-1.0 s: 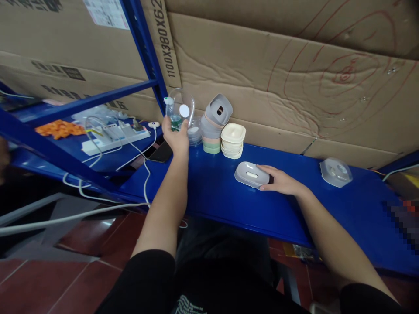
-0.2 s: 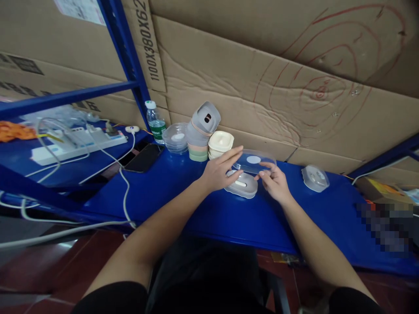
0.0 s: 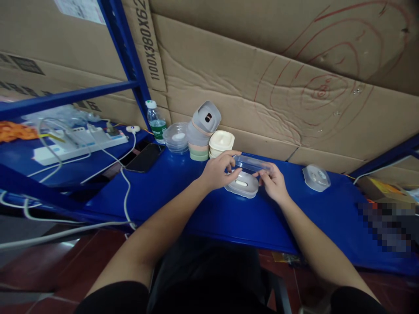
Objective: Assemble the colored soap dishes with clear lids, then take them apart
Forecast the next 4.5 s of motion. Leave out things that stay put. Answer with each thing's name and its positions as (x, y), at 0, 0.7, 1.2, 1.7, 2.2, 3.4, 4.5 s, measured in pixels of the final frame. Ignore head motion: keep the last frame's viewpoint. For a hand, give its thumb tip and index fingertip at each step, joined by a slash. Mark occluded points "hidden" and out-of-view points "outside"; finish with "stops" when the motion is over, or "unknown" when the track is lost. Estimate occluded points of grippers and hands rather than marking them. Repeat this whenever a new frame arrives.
clear soap dish lid: (251, 164) (244, 176) (243, 179) (245, 179) (272, 164) (304, 170) (304, 170)
grey soap dish: (242, 185) (244, 186) (243, 186) (244, 185) (271, 169) (303, 175) (303, 175)
cream soap dish base: (222, 141) (222, 141) (222, 141) (222, 141) (222, 141) (221, 142) (257, 177)
left hand: (239, 169)/(236, 166) (238, 189)/(245, 164) (235, 193)/(241, 168) (235, 191)/(241, 168) (235, 186)/(236, 169) (214, 146)/(211, 137) (243, 188)/(238, 176)
right hand: (260, 171)/(259, 166) (258, 173)/(252, 162) (254, 181)/(250, 163) (248, 194)/(247, 169) (266, 174)/(270, 160) (272, 167)/(275, 165) (267, 170)/(264, 166)

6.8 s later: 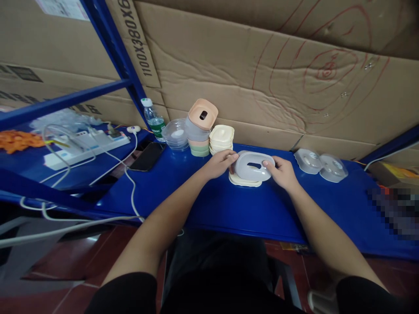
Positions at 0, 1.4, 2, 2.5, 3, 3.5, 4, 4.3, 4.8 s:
grey soap dish: (254, 166) (246, 176) (245, 179) stops
clear soap dish lid: (177, 133) (177, 133) (174, 134) (173, 132) (171, 130) (155, 121) (206, 128) (246, 164) (247, 173)
left hand: (239, 154)/(238, 161) (236, 168)/(233, 175) (176, 133)/(170, 129) unknown
right hand: (263, 162)/(262, 164) (255, 168)/(257, 174) (254, 169)/(253, 169) (254, 169)/(253, 169) (254, 170)/(253, 170) (254, 170)/(253, 170) (254, 169)/(262, 148) (250, 183)/(254, 151) (257, 188)/(251, 161)

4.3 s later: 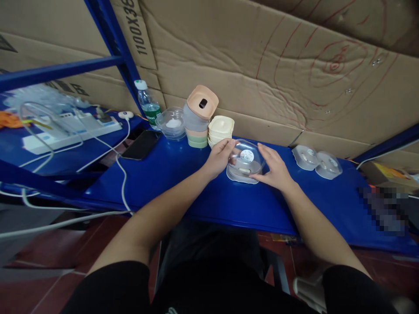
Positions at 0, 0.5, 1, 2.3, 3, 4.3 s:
grey soap dish: (242, 174) (246, 174) (244, 172) (290, 157) stops
clear soap dish lid: (246, 157) (246, 166) (245, 165) (291, 151) stops
cream soap dish base: (221, 126) (221, 126) (221, 126) (220, 129) (251, 155) (243, 171)
left hand: (234, 137)/(239, 146) (239, 158)/(236, 159) (238, 156)/(234, 162) (221, 140)/(221, 132) (239, 156)/(238, 153) (205, 122)/(204, 121)
right hand: (249, 176)/(255, 144) (255, 182)/(250, 154) (249, 175)/(244, 160) (264, 154)/(270, 148) (261, 158)/(260, 148) (250, 167)/(248, 163)

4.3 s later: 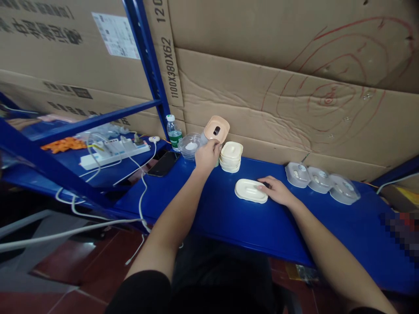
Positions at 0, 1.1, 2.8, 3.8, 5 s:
peach soap dish: (217, 130) (261, 176) (251, 192) stops
clear soap dish lid: (191, 145) (191, 145) (178, 141) (253, 181) (250, 184)
left hand: (218, 145)/(218, 144) (249, 170)/(248, 166) (178, 137)/(179, 138) (247, 171)/(244, 168) (245, 177)/(240, 183)
right hand: (258, 187)/(256, 182) (271, 174)/(271, 166) (257, 186)/(256, 187) (259, 198)/(260, 169) (256, 202)/(251, 177)

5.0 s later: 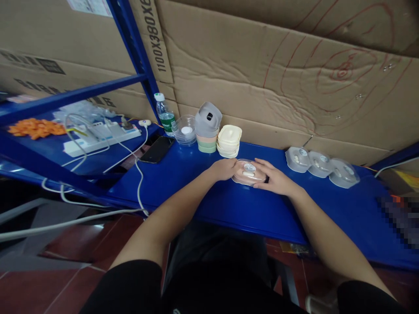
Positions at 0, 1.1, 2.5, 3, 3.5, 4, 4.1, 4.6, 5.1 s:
peach soap dish: (249, 174) (249, 173) (264, 161) (273, 157) (276, 156) stops
clear soap dish lid: (249, 169) (250, 168) (265, 157) (275, 154) (278, 153) (281, 153) stops
cream soap dish base: (229, 135) (229, 135) (229, 135) (229, 135) (230, 136) (235, 134) (238, 136) (258, 151) (258, 157)
left hand: (244, 162)/(238, 168) (240, 159)/(239, 164) (245, 163)/(237, 163) (244, 167)/(238, 161) (231, 151)/(231, 142) (230, 148)/(229, 146) (233, 150)/(231, 146) (244, 158)/(241, 154) (245, 162)/(243, 157)
right hand: (255, 188)/(250, 162) (251, 185)/(249, 161) (260, 169)/(272, 152) (264, 167)/(269, 153) (264, 167)/(268, 153) (264, 168)/(272, 152) (264, 167)/(272, 150) (266, 163)/(274, 148) (273, 159)/(270, 156)

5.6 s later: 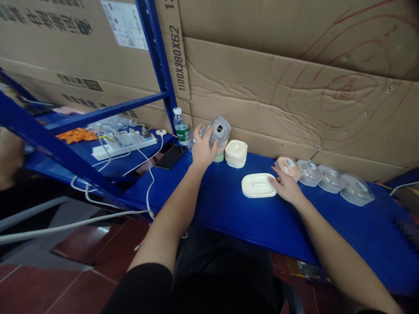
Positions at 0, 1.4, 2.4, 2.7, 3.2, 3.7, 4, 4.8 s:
cream soap dish base: (259, 185) (259, 185) (259, 185) (259, 185) (259, 185) (255, 197) hidden hidden
grey soap dish: (219, 128) (221, 127) (270, 166) (267, 174) (256, 186) (256, 190) stops
left hand: (218, 140)/(212, 128) (219, 141)/(216, 133) (255, 173)/(248, 176) (253, 173)/(254, 172) (251, 185)/(249, 181) (249, 180)/(241, 182) (194, 132)/(196, 135) (194, 136)/(184, 135)
right hand: (269, 177)/(271, 168) (261, 186)/(263, 175) (283, 170)/(283, 156) (277, 169)/(279, 176) (264, 179)/(275, 191) (263, 182)/(267, 185) (263, 182)/(266, 185) (263, 182)/(264, 183)

